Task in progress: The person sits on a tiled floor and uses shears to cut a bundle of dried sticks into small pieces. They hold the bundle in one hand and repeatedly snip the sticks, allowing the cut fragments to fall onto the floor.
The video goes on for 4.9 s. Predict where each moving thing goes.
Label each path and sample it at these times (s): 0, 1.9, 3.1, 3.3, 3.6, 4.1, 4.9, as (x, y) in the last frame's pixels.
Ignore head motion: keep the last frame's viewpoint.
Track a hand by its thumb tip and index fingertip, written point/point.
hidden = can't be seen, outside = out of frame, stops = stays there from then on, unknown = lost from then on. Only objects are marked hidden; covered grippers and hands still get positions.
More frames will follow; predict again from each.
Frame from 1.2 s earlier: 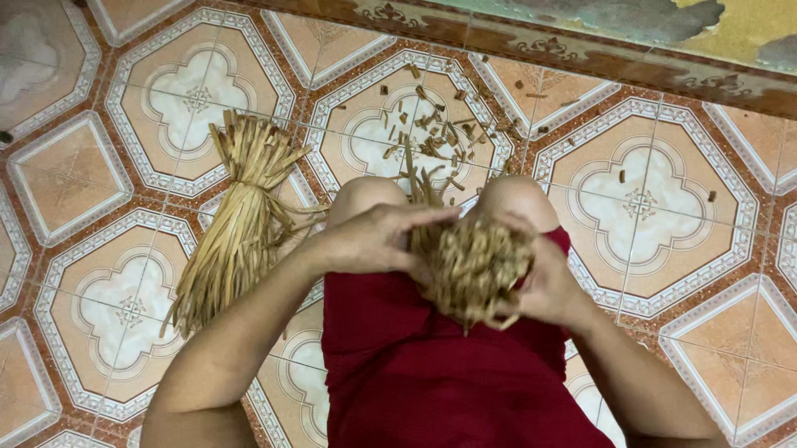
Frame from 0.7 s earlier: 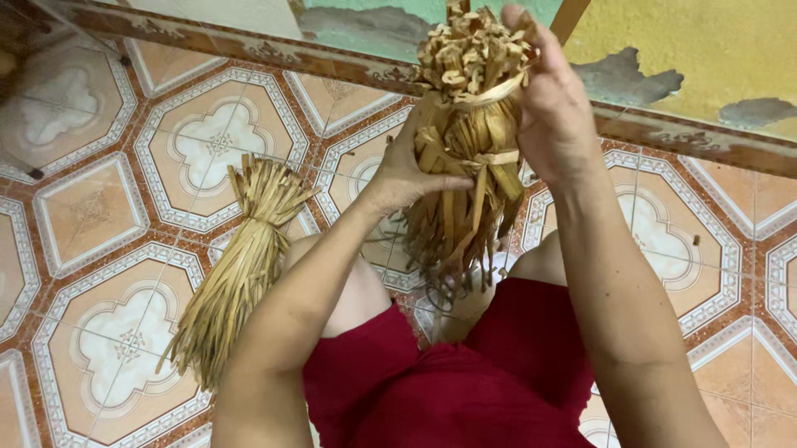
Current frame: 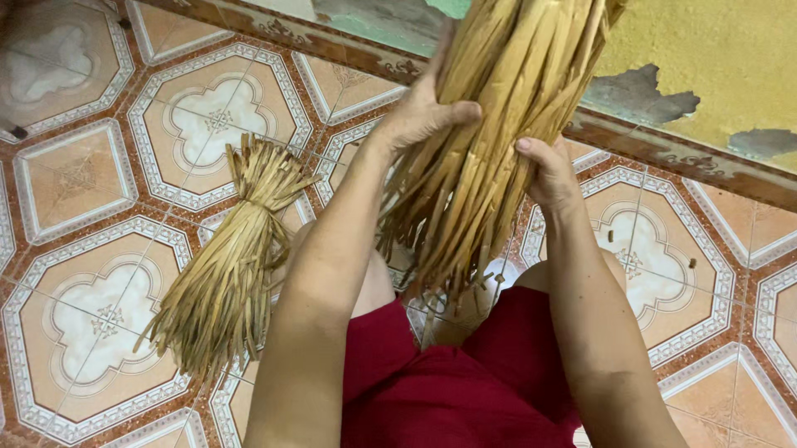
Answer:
tied bundle of dried stalks: (498, 112) hidden (667, 278) stops
pale bundle of dried stalks: (230, 255) (230, 255) (286, 223) (315, 190) (337, 149) (355, 187) (369, 197)
large metal shears: (436, 299) (436, 299) (436, 299) (436, 299) (425, 281) (460, 250) (486, 238)
left hand: (473, 120)/(448, 34) (307, 148)/(285, 125) (303, 242)/(277, 223) (327, 223)/(311, 202) (354, 200)/(335, 161) (354, 225)/(356, 186) (417, 198)/(423, 184)

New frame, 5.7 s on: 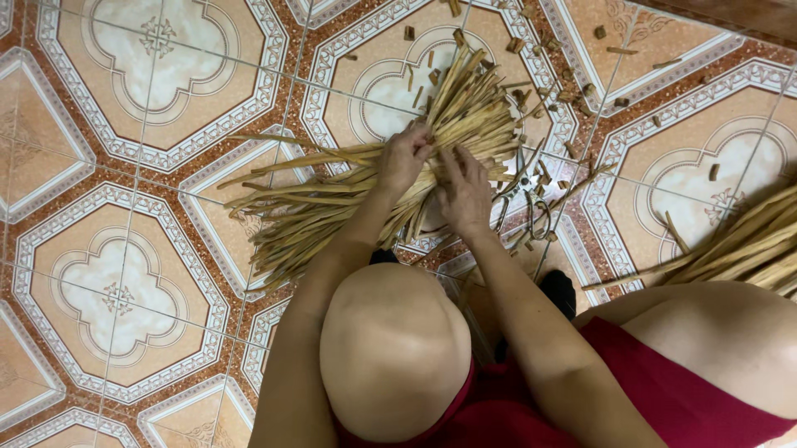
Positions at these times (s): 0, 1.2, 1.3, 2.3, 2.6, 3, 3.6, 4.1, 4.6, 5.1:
pale bundle of dried stalks: (367, 180) (379, 190) (381, 186) (312, 179) (308, 174) (320, 179) (319, 197) stops
large metal shears: (523, 193) (523, 193) (523, 193) (523, 193) (523, 193) (523, 193) (508, 215) (492, 232) (706, 225) (606, 278)
handful of dried stalks: hidden hidden hidden hidden hidden (303, 166) (290, 120) (314, 109) (414, 147) (419, 68)
left hand: (429, 146)/(427, 127) (422, 215)/(412, 144) (415, 204)/(402, 138) (366, 164)/(345, 136) (353, 164)/(332, 145) (316, 152)/(309, 138) (301, 133)/(289, 109) (332, 113)/(332, 98) (443, 149)/(444, 137) (443, 35)/(453, 37)
right hand: (447, 187)/(448, 151) (434, 182)/(438, 185) (458, 175)/(458, 178) (465, 197)/(470, 191) (505, 175)/(510, 179) (503, 216)/(535, 211) (512, 223)/(523, 223) (490, 189)/(491, 194) (591, 154)/(606, 107) (522, 174)/(544, 153)

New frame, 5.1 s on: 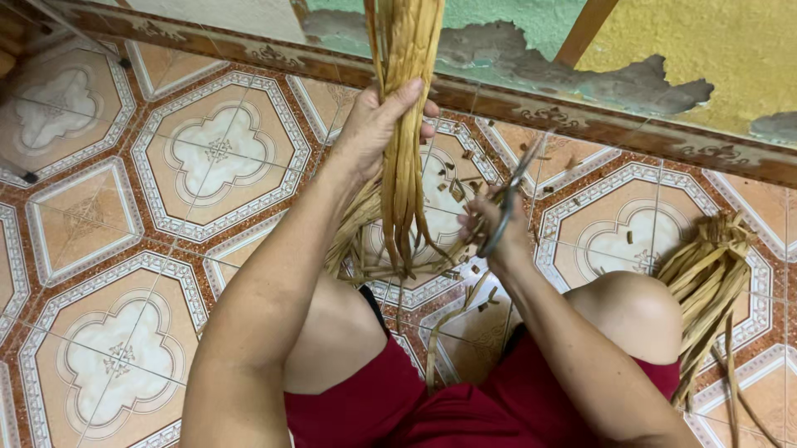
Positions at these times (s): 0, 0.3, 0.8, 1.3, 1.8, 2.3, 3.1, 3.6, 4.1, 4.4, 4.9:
large metal shears: (508, 193) (569, 146) (684, 135) (644, 137) (543, 180) (546, 175) (612, 149) (558, 174) (576, 152) (583, 153) (635, 166)
handful of dried stalks: (403, 112) (428, 152) (457, 198) (432, 164) (407, 151) (415, 160) (441, 197) (426, 192) (445, 202) (441, 203) (436, 199)
left hand: (418, 90)/(426, 98) (451, 152)/(452, 157) (477, 195)/(480, 208) (461, 168)/(455, 172) (435, 140)/(432, 143) (447, 162)/(438, 169) (467, 205)/(465, 210) (457, 184)/(457, 201) (480, 194)/(470, 223) (474, 211)/(473, 223) (470, 207)/(470, 209)
right hand: (479, 199)/(495, 189) (525, 166)/(540, 150) (586, 154)/(639, 126) (574, 161)/(611, 133) (504, 216)/(510, 195) (510, 207)/(518, 192) (540, 186)/(565, 157) (529, 214)/(545, 173) (516, 191)/(552, 157) (522, 186)/(555, 159) (561, 183)/(600, 163)

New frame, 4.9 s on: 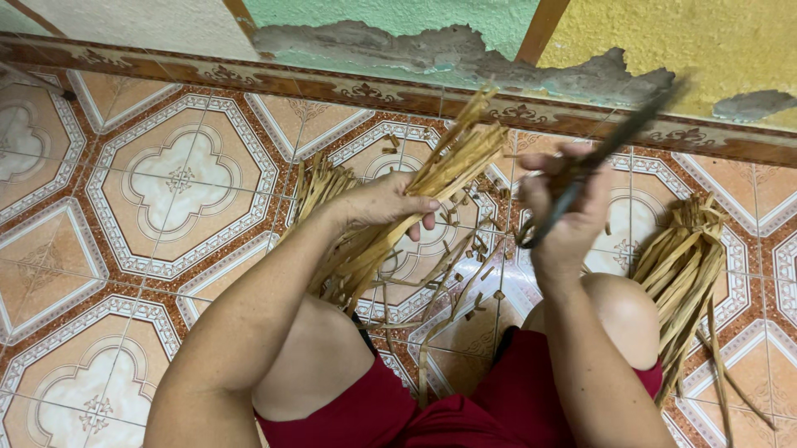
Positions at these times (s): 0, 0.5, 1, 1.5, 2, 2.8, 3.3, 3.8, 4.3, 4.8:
large metal shears: (588, 164) (566, 143) (544, 170) (499, 182) (519, 185) (517, 184) (557, 173) (508, 191) (540, 176) (556, 161)
handful of dried stalks: (408, 202) (425, 199) (395, 168) (399, 175) (389, 176) (392, 178) (384, 180) (360, 188) (373, 188) (393, 194)
left hand: (443, 207)/(445, 208) (454, 186)/(457, 202) (416, 147)/(417, 150) (425, 155)/(428, 159) (415, 155)/(420, 162) (417, 170)/(428, 150) (422, 173)/(426, 157) (428, 183)/(430, 140) (432, 186)/(433, 156) (430, 219)/(428, 203)
right hand: (528, 175)/(565, 151) (512, 171)/(543, 139) (507, 182)/(521, 159) (474, 208)/(485, 189) (494, 213)/(509, 177) (496, 213)/(502, 184) (515, 192)/(542, 159) (488, 217)/(500, 184) (508, 194)/(517, 177) (518, 187)/(541, 145)

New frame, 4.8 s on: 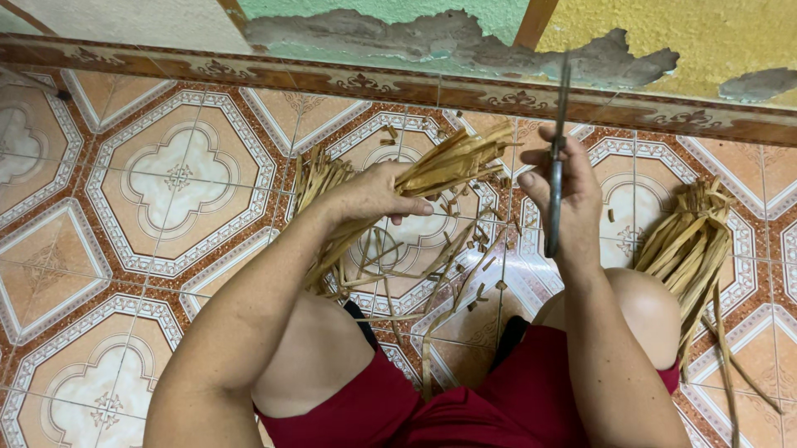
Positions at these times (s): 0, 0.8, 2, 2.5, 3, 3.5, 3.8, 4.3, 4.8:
large metal shears: (557, 152) (571, 141) (521, 185) (473, 182) (591, 136) (477, 218) (430, 264) (511, 186) (465, 202)
handful of dried stalks: (392, 189) (399, 196) (407, 208) (456, 136) (568, 131) (416, 175) (399, 177) (342, 149) (349, 162)
left hand: (430, 214)/(427, 198) (436, 208)/(432, 200) (447, 209)/(456, 195) (488, 117)/(489, 107) (468, 132)/(498, 198) (415, 73)/(422, 63) (400, 79)/(422, 73) (339, 103)/(383, 136) (336, 125)/(373, 171)
right hand: (518, 179)/(541, 136) (521, 175)/(546, 134) (497, 212)/(510, 160) (440, 199)/(465, 144) (530, 138)/(576, 105) (439, 237)/(438, 206) (410, 270)/(402, 228) (484, 210)/(493, 176) (470, 225)/(449, 196)

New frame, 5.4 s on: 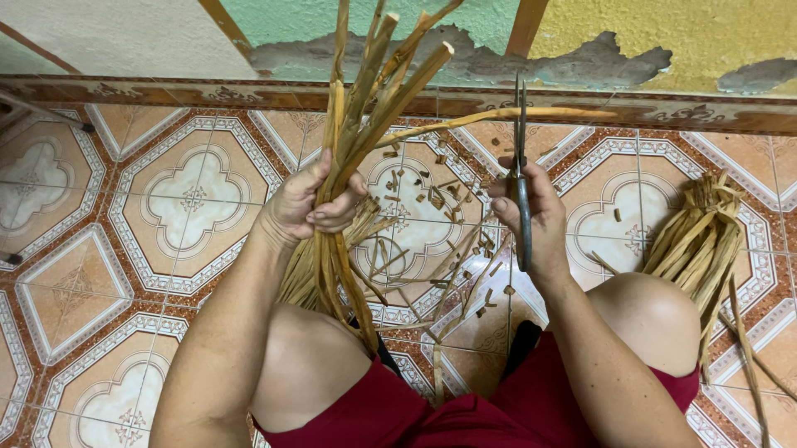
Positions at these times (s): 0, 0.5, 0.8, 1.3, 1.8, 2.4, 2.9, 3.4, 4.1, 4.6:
large metal shears: (519, 174) (530, 173) (485, 196) (497, 188) (494, 195) (512, 184) (516, 179) (555, 151) (473, 201) (608, 173)
handful of dried stalks: (336, 180) (340, 178) (348, 174) (347, 175) (335, 165) (339, 166) (346, 177) (365, 159) (450, 164) (550, 182)
left hand: (323, 152)/(360, 190) (352, 156)/(383, 176) (379, 169)/(368, 193) (377, 176)/(377, 174) (365, 158)/(362, 168) (372, 164)/(367, 176) (378, 177)/(391, 148) (386, 160)/(385, 130) (465, 112)/(457, 111) (524, 240)/(520, 209)
right hand: (494, 201)/(505, 162) (504, 202)/(514, 165) (473, 233)/(479, 190) (475, 220)/(484, 180) (475, 223)/(486, 182) (491, 212)/(498, 184) (498, 209)/(506, 171) (518, 181)/(530, 154) (432, 208)/(454, 159) (573, 144)/(595, 132)

